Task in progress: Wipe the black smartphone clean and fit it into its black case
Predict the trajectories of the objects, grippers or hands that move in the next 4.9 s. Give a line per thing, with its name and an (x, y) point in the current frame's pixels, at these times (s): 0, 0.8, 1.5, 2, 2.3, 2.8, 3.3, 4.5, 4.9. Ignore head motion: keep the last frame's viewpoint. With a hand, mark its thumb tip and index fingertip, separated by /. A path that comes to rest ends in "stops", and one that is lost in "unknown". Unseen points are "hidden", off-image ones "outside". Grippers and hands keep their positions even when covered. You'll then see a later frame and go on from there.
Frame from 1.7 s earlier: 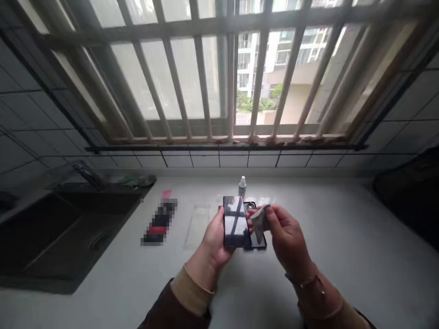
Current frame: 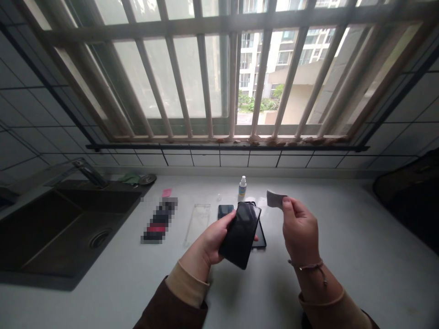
black smartphone with barcode sticker: (241, 235) (232, 221) (244, 235) (232, 221) (226, 215) (223, 213) (258, 258) (252, 251) (241, 233)
gray cleaning cloth: (276, 200) (237, 252) (267, 205) (238, 222) (235, 240) (257, 241) (259, 210) (263, 210) (243, 215)
left hand: (237, 211)/(253, 222) (225, 204)/(241, 213) (237, 211)/(254, 223) (224, 205)/(240, 208) (213, 200)/(233, 204) (207, 197)/(232, 200) (248, 221)/(280, 253) (257, 225)/(260, 230) (239, 211)/(245, 210)
right hand: (283, 202)/(274, 198) (248, 249)/(241, 258) (275, 203)/(267, 200) (249, 230)/(238, 225) (248, 243)/(237, 244) (260, 220)/(252, 226) (271, 202)/(265, 210) (272, 205)/(263, 204) (253, 224)/(242, 216)

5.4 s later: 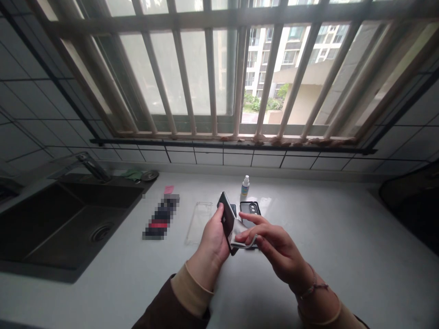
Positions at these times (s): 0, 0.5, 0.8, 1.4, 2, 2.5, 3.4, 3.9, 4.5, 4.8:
black smartphone with barcode sticker: (227, 222) (223, 215) (215, 219) (215, 217) (244, 228) (235, 227) (245, 236) (230, 220) (249, 240) (240, 231)
gray cleaning cloth: (241, 235) (232, 235) (226, 245) (234, 243) (265, 220) (255, 224) (251, 210) (231, 241) (270, 206) (246, 224)
left hand: (224, 204)/(233, 205) (223, 200)/(226, 212) (213, 199)/(223, 209) (209, 201)/(226, 199) (231, 202)/(253, 212) (240, 209)/(250, 216) (245, 213)/(257, 217) (220, 202)/(242, 209) (242, 209)/(268, 227) (231, 203)/(258, 211)
right hand: (257, 239)/(245, 244) (244, 252)/(232, 251) (237, 258)/(228, 260) (246, 244)/(236, 248) (271, 205)/(264, 208) (267, 210)/(255, 214) (254, 220)/(246, 207) (242, 255)/(228, 252) (278, 207)/(270, 201) (251, 235)/(240, 227)

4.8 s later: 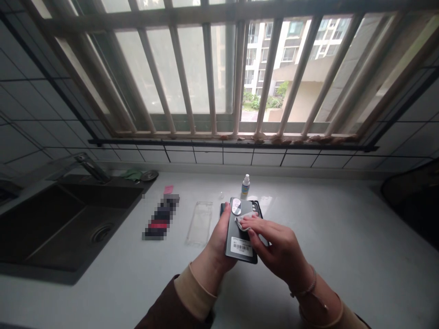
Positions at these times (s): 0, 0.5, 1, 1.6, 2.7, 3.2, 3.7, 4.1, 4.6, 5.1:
black smartphone with barcode sticker: (241, 230) (229, 220) (230, 219) (226, 220) (228, 222) (243, 222) (270, 221) (281, 221) (280, 222) (283, 225)
gray cleaning cloth: (247, 224) (255, 252) (250, 257) (283, 208) (267, 193) stops
left hand: (232, 203)/(258, 210) (216, 197)/(242, 201) (213, 197)/(240, 199) (214, 197)/(237, 200) (219, 198)/(238, 205) (239, 206)/(243, 208) (251, 219)/(248, 212) (261, 234)/(260, 232) (263, 254)/(258, 244) (214, 214)/(206, 209)
right hand: (252, 234)/(240, 227) (265, 238)/(256, 245) (255, 246)/(246, 253) (289, 196)/(284, 199) (271, 186)/(272, 191) (253, 209)/(242, 211) (274, 203)/(266, 205) (283, 203)/(281, 206) (271, 216)/(283, 210) (270, 218)/(283, 217)

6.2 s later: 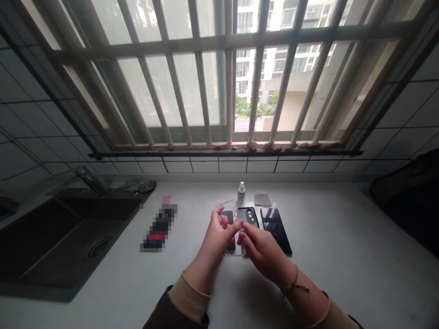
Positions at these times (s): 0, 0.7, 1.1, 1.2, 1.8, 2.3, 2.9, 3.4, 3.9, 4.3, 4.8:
clear phone case: (229, 225) (211, 220) (195, 216) (195, 216) (198, 215) (211, 219) (220, 210) (224, 221) (215, 225) stops
smartphone with silver edges: (228, 231) (228, 231) (226, 227) (225, 226) (222, 226) (247, 215) (227, 228) (228, 226) (215, 224) stops
left hand: (240, 219)/(225, 207) (193, 201)/(208, 200) (173, 203)/(189, 197) (174, 203)/(190, 197) (174, 201)/(193, 193) (190, 201)/(210, 195) (205, 205)/(218, 197) (222, 207)/(221, 198) (197, 201)/(216, 198) (197, 202)/(214, 196) (200, 201)/(214, 193)
right hand: (241, 234)/(233, 227) (237, 224)/(234, 227) (215, 244)/(223, 222) (214, 245)/(222, 221) (220, 251)/(223, 220) (242, 232)/(253, 202) (230, 251)/(230, 212) (228, 247)/(230, 212) (229, 245)/(225, 220) (229, 239)/(228, 224) (233, 232)/(224, 240)

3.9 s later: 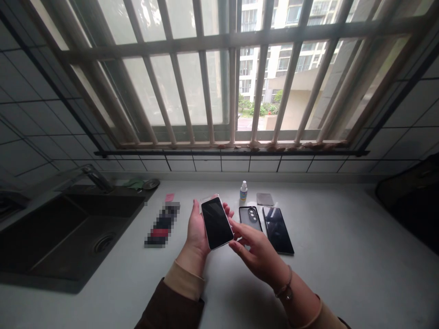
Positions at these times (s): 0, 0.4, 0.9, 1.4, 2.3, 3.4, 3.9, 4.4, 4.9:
clear phone case: (217, 222) (218, 218) (219, 220) (223, 224) (223, 221) (221, 216) (223, 227) (229, 224) (220, 228)
smartphone with silver edges: (217, 222) (218, 218) (219, 220) (223, 224) (223, 221) (221, 216) (223, 227) (229, 224) (220, 227)
left hand: (200, 199)/(218, 197) (200, 200)/(216, 194) (202, 198)/(216, 191) (209, 199)/(210, 200) (197, 198)/(212, 196) (192, 199)/(210, 194) (203, 198)/(219, 198) (234, 212)/(220, 204) (228, 221)/(213, 216)
right hand: (231, 243)/(227, 218) (230, 237)/(230, 222) (235, 229)/(226, 237) (241, 226)/(234, 229) (245, 221)/(239, 234) (229, 232)/(227, 237) (244, 220)/(228, 239) (235, 226)/(229, 237) (231, 234)/(228, 243)

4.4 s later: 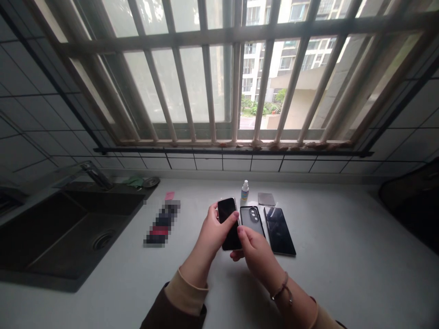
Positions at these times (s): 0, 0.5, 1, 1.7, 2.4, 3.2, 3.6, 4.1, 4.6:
black smartphone with barcode sticker: (280, 230) (280, 230) (280, 230) (280, 230) (280, 230) (280, 230) (280, 230) (279, 228) (272, 220)
black phone case: (252, 225) (252, 225) (252, 225) (252, 225) (251, 228) (239, 218) (227, 216) stops
clear phone case: (230, 224) (221, 228) (213, 230) (220, 230) (221, 228) (217, 222) hidden hidden hidden
smartphone with silver edges: (230, 224) (221, 227) (214, 229) (220, 228) (222, 226) (216, 219) stops
left hand: (235, 211)/(221, 203) (229, 221)/(214, 215) (222, 223)/(209, 218) (227, 223)/(215, 217) (229, 221)/(217, 216) (226, 208)/(241, 209) (212, 202)/(230, 202) (215, 202)/(233, 204) (216, 203)/(233, 205)
right hand: (237, 226)/(230, 237) (232, 235)/(229, 243) (237, 232)/(234, 237) (243, 233)/(255, 229) (247, 235)/(258, 232) (237, 234)/(245, 230) (253, 224)/(263, 215) (270, 227)/(282, 223) (266, 222)/(282, 212)

